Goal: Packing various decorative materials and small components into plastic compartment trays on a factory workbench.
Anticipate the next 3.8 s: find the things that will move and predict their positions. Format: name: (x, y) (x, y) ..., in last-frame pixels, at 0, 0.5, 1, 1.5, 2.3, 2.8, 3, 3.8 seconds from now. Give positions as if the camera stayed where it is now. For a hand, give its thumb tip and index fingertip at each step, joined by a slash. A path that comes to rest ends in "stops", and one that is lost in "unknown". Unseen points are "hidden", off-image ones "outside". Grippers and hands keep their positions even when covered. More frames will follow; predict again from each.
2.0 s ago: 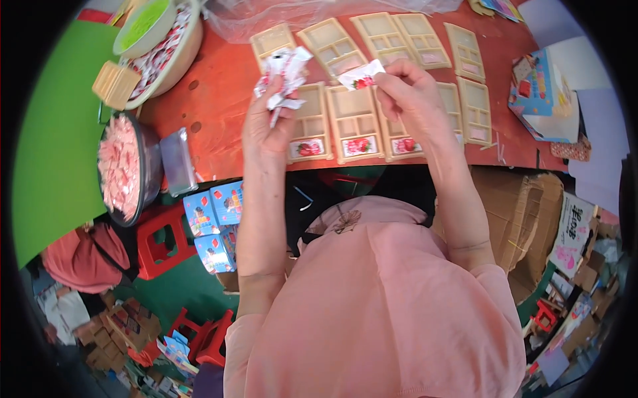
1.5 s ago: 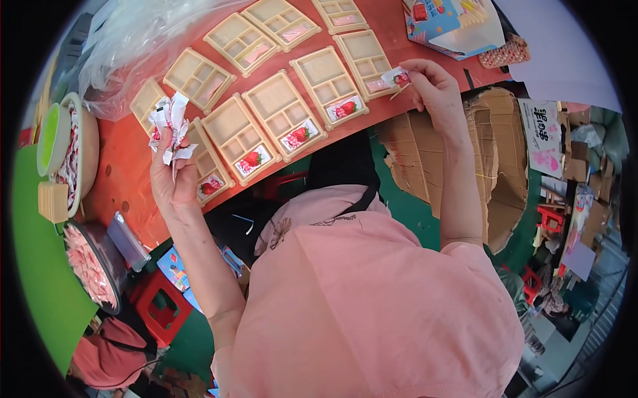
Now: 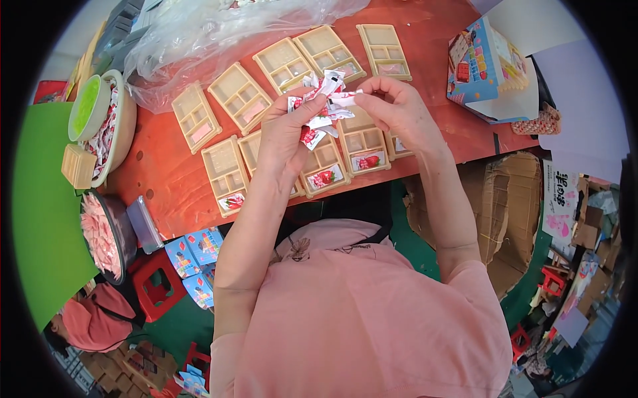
bunch of strawberry sachets: (317, 107) (319, 101) (330, 103) (323, 106) (317, 109) (276, 115) (276, 115) (280, 122)
strawberry sachet: (345, 99) (386, 66) (384, 68) (394, 67) stops
strawberry sachet: hidden hidden hidden (336, 85) (323, 69) (332, 62) (333, 66) hidden
left hand: (318, 99)/(312, 89) (317, 94)/(311, 85) (328, 94)/(322, 86) (328, 96)/(321, 86) (319, 93)/(319, 86) (273, 105)/(274, 97) (273, 102)/(274, 96) (279, 101)/(277, 96)
right hand: (358, 99)/(357, 96) (406, 72)/(398, 69) (404, 81)/(389, 70) (345, 89)/(343, 83) (340, 74)/(336, 72) (359, 66)/(352, 65) (348, 64)/(345, 59) (300, 92)/(296, 87)

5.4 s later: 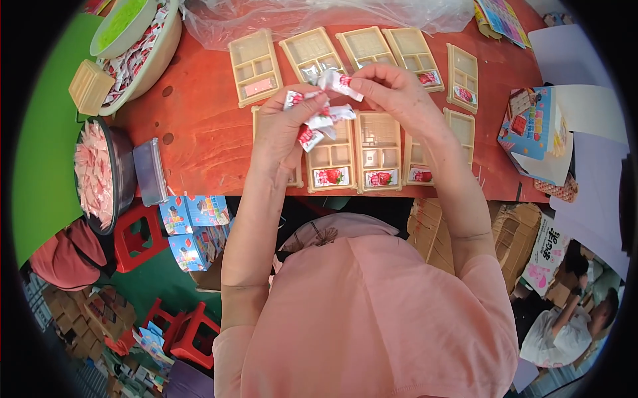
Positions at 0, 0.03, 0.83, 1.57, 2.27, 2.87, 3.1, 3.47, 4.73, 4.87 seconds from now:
bunch of strawberry sachets: (314, 117) (307, 115) (287, 124) (225, 133) hidden hidden hidden hidden hidden hidden
strawberry sachet: (342, 84) (343, 82) hidden hidden (328, 84) stops
strawberry sachet: hidden hidden (298, 92) (263, 82) (256, 86) stops
clear plastic bag of white pieces: (334, 12) (334, 12) (334, 12) (334, 12) (334, 12) (334, 12) (334, 12) (334, 12) outside outside
left hand: (317, 96)/(316, 88) (311, 94)/(309, 86) (285, 101)/(292, 92) (218, 113)/(219, 98) (133, 42)/(127, 45) (244, 118)/(242, 110) (260, 140)/(257, 132) (251, 99)/(248, 88) outside outside
right hand: (351, 82)/(349, 84) (351, 80)/(351, 82) (310, 87)/(305, 78) (276, 79)/(277, 75) (320, 129)/(316, 122) (279, 158)/(283, 118) (278, 156)/(278, 122) (289, 105)/(269, 83) (291, 8)/(285, 6) outside

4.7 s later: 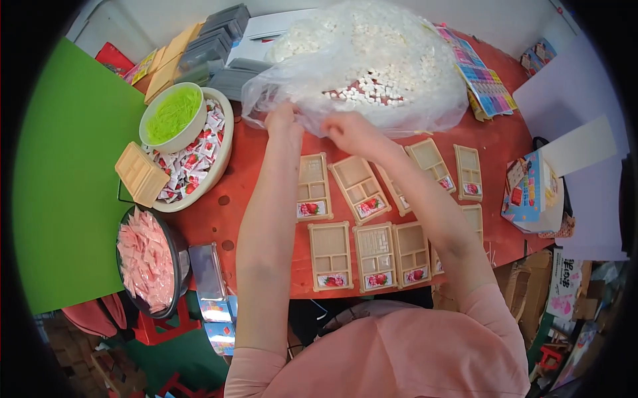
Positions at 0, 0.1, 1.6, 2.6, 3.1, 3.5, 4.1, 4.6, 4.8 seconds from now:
clear plastic bag of white pieces: (364, 75) (374, 75) (376, 72) (386, 72) (394, 64) (400, 73) (407, 67) (378, 78) (387, 79)
left hand: (301, 103)/(295, 94) (306, 100)/(299, 89) (325, 89)/(288, 73) (319, 94)/(301, 87) (418, 47)/(421, 46) (345, 83)/(326, 64) (359, 29)/(357, 37) (305, 96)/(291, 97) (313, 88)/(280, 71)
right hand: (334, 129)/(328, 125) (348, 95)/(350, 69) (407, 61)/(404, 61) (363, 35)/(351, 28) (424, 49)/(417, 33) (386, 47)/(377, 36) (436, 46)/(436, 32) (417, 80)/(431, 61) (405, 87)/(411, 68)

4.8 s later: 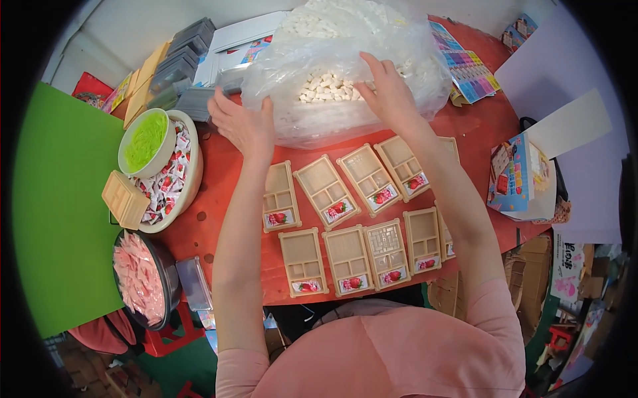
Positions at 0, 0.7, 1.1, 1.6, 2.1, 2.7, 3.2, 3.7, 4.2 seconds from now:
clear plastic bag of white pieces: (341, 75) (325, 85) (323, 88) (323, 86) (326, 92) (320, 85) (317, 91) (324, 115) (324, 115)
handful of small white pieces: hidden hidden hidden hidden hidden hidden hidden (323, 93) (279, 141)
left hand: (265, 98)/(230, 87) (267, 81)/(257, 70) (299, 145)/(300, 116) (305, 138)/(305, 135) (309, 143)/(306, 143) (292, 133)/(297, 122) (294, 144)/(293, 135) (270, 188)/(268, 180) (267, 204)/(257, 195)
right hand: (360, 81)/(364, 60) (354, 133)/(348, 121) (353, 133)/(350, 119) (354, 92)/(355, 92) (355, 138)/(354, 132) (361, 123)/(346, 113) (352, 124)/(352, 118) (323, 84)/(321, 70) (295, 126)/(291, 111)

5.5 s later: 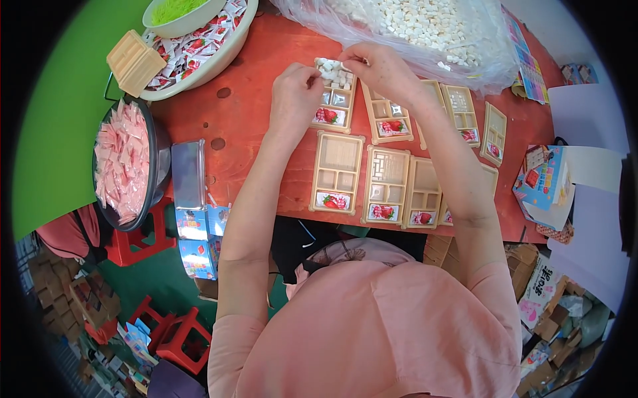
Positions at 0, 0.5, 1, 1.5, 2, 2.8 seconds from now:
handful of small white pieces: (335, 73) (346, 80) stops
left hand: (318, 79)/(317, 72) (378, 78)/(379, 71) (329, 78)/(338, 65) (311, 73)/(316, 66) (315, 96)/(326, 84) (349, 107)/(336, 81)
right hand: (345, 65)/(344, 59) (386, 63)/(383, 61) (396, 46)/(381, 59) (391, 81)/(391, 75) (352, 74)/(352, 68) (389, 94)/(389, 88)

